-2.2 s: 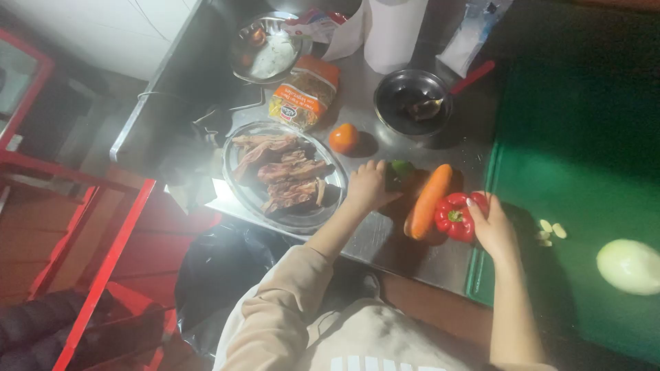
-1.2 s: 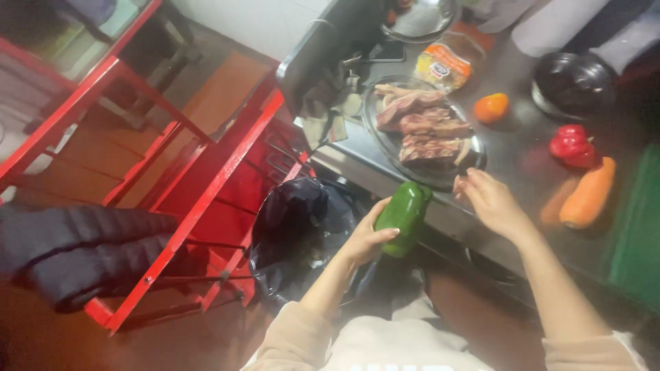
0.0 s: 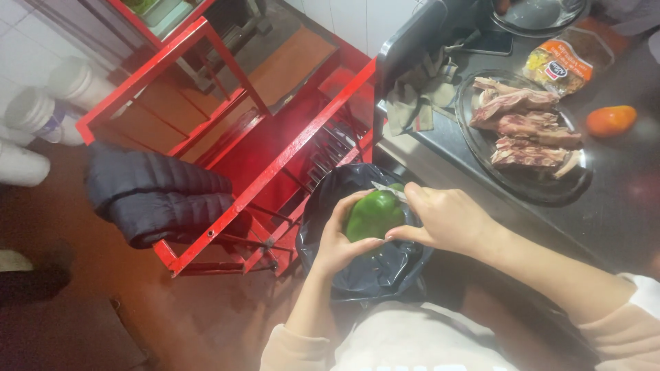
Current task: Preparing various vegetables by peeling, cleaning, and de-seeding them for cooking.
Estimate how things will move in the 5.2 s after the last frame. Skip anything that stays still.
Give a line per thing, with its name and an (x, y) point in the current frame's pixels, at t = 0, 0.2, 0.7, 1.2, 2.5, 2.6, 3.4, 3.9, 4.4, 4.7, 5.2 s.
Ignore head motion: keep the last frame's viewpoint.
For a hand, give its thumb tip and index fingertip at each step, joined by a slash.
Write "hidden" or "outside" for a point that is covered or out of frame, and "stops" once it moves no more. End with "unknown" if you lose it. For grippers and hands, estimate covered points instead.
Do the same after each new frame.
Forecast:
green bell pepper: (374, 217) (373, 210) (372, 201) (364, 176) (345, 171) (347, 171) (367, 183) (373, 174) (372, 173) (381, 169) (443, 177)
black-handled knife: (392, 192) hidden hidden hidden hidden hidden (408, 172) (408, 184) (408, 195) (408, 202) hidden
left hand: (383, 246)/(367, 195) (382, 240)/(365, 192) (373, 211)/(366, 185) (355, 176)/(358, 170) (356, 175)/(333, 161) (361, 174)/(322, 160) (331, 190)/(361, 167) (342, 186)/(359, 164) (351, 184)/(354, 159) (397, 200)/(362, 157) (401, 180)/(385, 153)
right hand: (390, 237)/(414, 200) (387, 231)/(411, 205) (390, 214)/(415, 203) (369, 216)/(393, 211) (372, 198)/(395, 213) (370, 201)/(386, 221) (400, 193)/(426, 188) (380, 202)/(412, 190) (366, 219)/(389, 222) (419, 182)/(401, 191) (434, 198)/(437, 179)

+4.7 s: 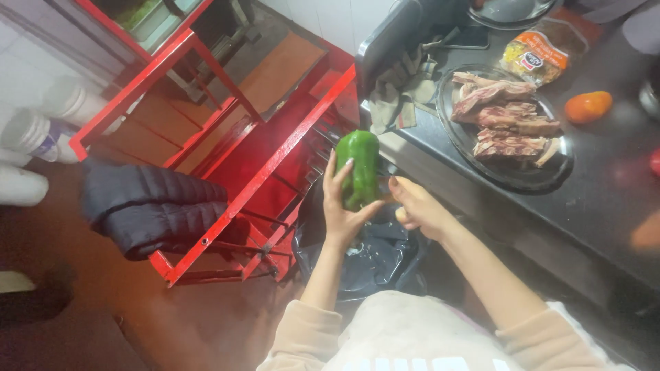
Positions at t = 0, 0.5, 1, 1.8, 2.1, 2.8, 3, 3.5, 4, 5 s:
green bell pepper: (358, 168) (422, 172) (481, 177) (534, 196) (469, 174) (354, 215) (344, 218) (328, 212) (307, 208) (311, 239)
green pepper half with stem and seeds: hidden (377, 166) (386, 141) (506, 4) stops
black-handled knife: (389, 199) hidden hidden hidden hidden (419, 145) (422, 165) (415, 202) (351, 222) (369, 158)
left hand: (376, 197)/(339, 158) (380, 178)/(365, 153) (372, 148)/(380, 140) (552, 112)/(555, 104) (466, 161)/(474, 154) (339, 192)/(347, 181) (328, 199)/(334, 186) (307, 197)/(314, 183) (281, 197)/(290, 182) (306, 210)/(328, 210)
right hand: (397, 179)/(382, 189) (413, 193)/(416, 175) (489, 195)/(455, 185) (550, 219)/(540, 206) (494, 181)/(471, 176) (378, 181)/(382, 180) (360, 196)/(380, 192) (350, 218)/(370, 219) (346, 230)/(368, 229) (339, 228)/(344, 199)

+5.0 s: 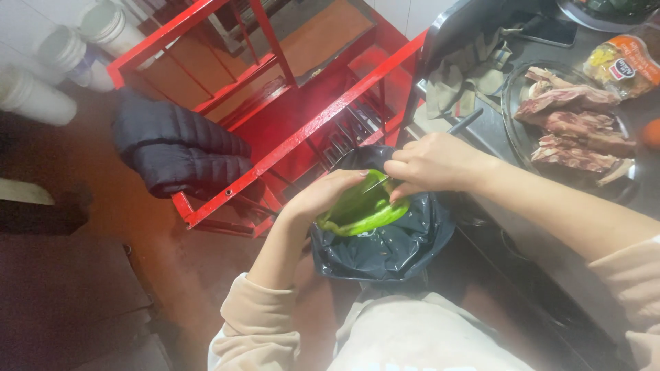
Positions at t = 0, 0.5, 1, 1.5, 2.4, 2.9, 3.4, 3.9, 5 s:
green bell pepper: (364, 206) (366, 215) (361, 190) (385, 156) outside stops
tomato: (652, 134) (652, 134) (652, 134) (652, 134) (652, 134) (574, 128) (410, 183) (381, 197) (376, 176)
black-handled knife: (445, 133) (452, 150) (453, 193) (413, 198) hidden hidden (531, 149) (459, 129) (468, 183)
left hand: (362, 175)/(381, 181) (361, 181)/(387, 187) (344, 177)/(359, 164) (378, 159)/(375, 136) (492, 216)/(493, 201) (476, 160)/(499, 158) (386, 156)/(419, 166) (366, 170)/(395, 180) (377, 164)/(383, 159)
right hand: (394, 200)/(406, 172) (390, 201)/(408, 182) (397, 221)/(414, 214) (409, 221)/(424, 204) (634, 157)/outside (559, 148)/(579, 103) (465, 177)/(453, 169) (412, 182)/(419, 177) (396, 187)/(406, 188)

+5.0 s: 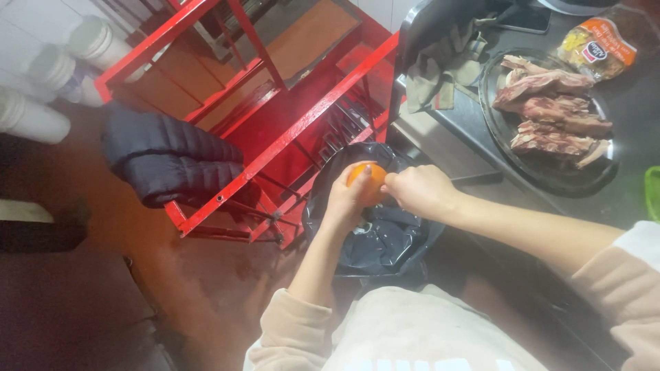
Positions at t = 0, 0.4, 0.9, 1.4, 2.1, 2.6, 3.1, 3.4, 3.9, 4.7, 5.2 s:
tomato: (366, 181) (360, 175) (350, 172) (345, 178) (374, 201) (369, 195) (327, 177) (314, 179) (389, 165) outside outside
black-handled knife: (458, 182) (379, 188) (379, 166) (391, 175) (389, 191) (380, 191) (385, 198) (390, 182) (419, 182) hidden hidden
left hand: (366, 169)/(373, 164) (354, 180)/(353, 157) (335, 171)/(345, 158) (353, 185)/(337, 162) (394, 225)/(368, 172) (385, 216)/(362, 171) (340, 180)/(312, 161) (334, 181)/(296, 161) (413, 179)/(382, 137) (476, 229)/(499, 188) (555, 220)/(578, 184)
right hand: (387, 191)/(398, 191) (380, 183)/(387, 201) (376, 180)/(388, 164) (394, 182)/(388, 178) (386, 225)/(405, 190) (379, 212)/(402, 203) (394, 201)/(398, 209) (383, 194)/(402, 194) (431, 186)/(415, 175) (629, 142)/outside outside

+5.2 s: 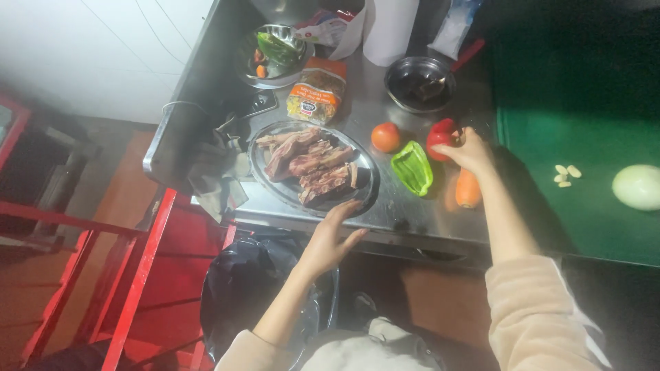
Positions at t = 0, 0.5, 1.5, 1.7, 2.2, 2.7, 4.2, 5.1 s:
red bell pepper: (442, 139) (333, 220) (229, 264) (221, 260) (217, 269) (206, 276) (203, 247) (209, 273)
black-handled knife: hidden hidden hidden (272, 223) (316, 207) (252, 265) (247, 261) (254, 245)
left hand: (364, 236)/(358, 202) (352, 229)/(331, 182) (237, 244)/(226, 236) (213, 238)/(222, 230) (212, 248)/(214, 237) (193, 255)/(204, 241) (198, 262)/(214, 235) (176, 272)/(204, 232)
right hand: (435, 149)/(456, 137) (358, 240)/(355, 194) (272, 247)/(263, 231) (274, 244)/(267, 230) (280, 241)/(285, 240) (263, 264)/(264, 263) (246, 263)/(254, 253) (254, 243)/(264, 240)

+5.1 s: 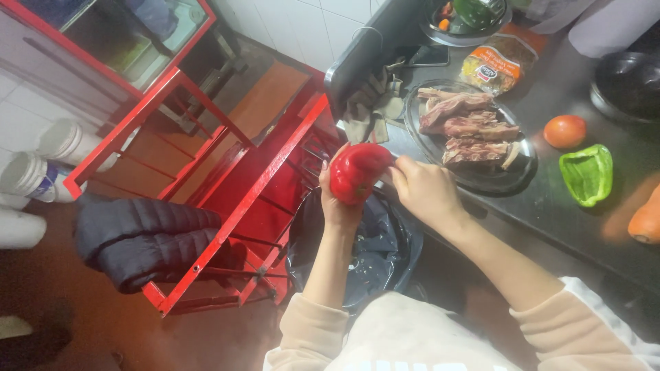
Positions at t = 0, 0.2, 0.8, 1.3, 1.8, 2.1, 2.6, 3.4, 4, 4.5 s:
red bell pepper: (359, 172) (369, 172) (370, 171) (376, 180) (369, 172) (373, 180) (395, 171) (401, 182) (453, 186) (491, 259)
smaller red pepper half: hidden hidden hidden hidden hidden hidden hidden hidden (378, 168) (438, 37)
left hand: (320, 165)/(347, 144) (332, 163)/(356, 147) (341, 169)/(362, 150) (349, 166)/(379, 165) (351, 164)/(358, 149) (352, 173)/(364, 162) (396, 177)/(394, 157) (412, 209)/(393, 157) (364, 162)/(377, 153) (427, 24)/(434, 30)
right hand: (393, 169)/(400, 172) (396, 177)/(400, 177) (374, 194)/(386, 175) (382, 197)/(405, 199) (362, 204)/(386, 193) (380, 201)/(388, 204) (391, 203)/(414, 190) (415, 185)/(411, 174) (485, 193)/(447, 177) (515, 258)/(502, 244)

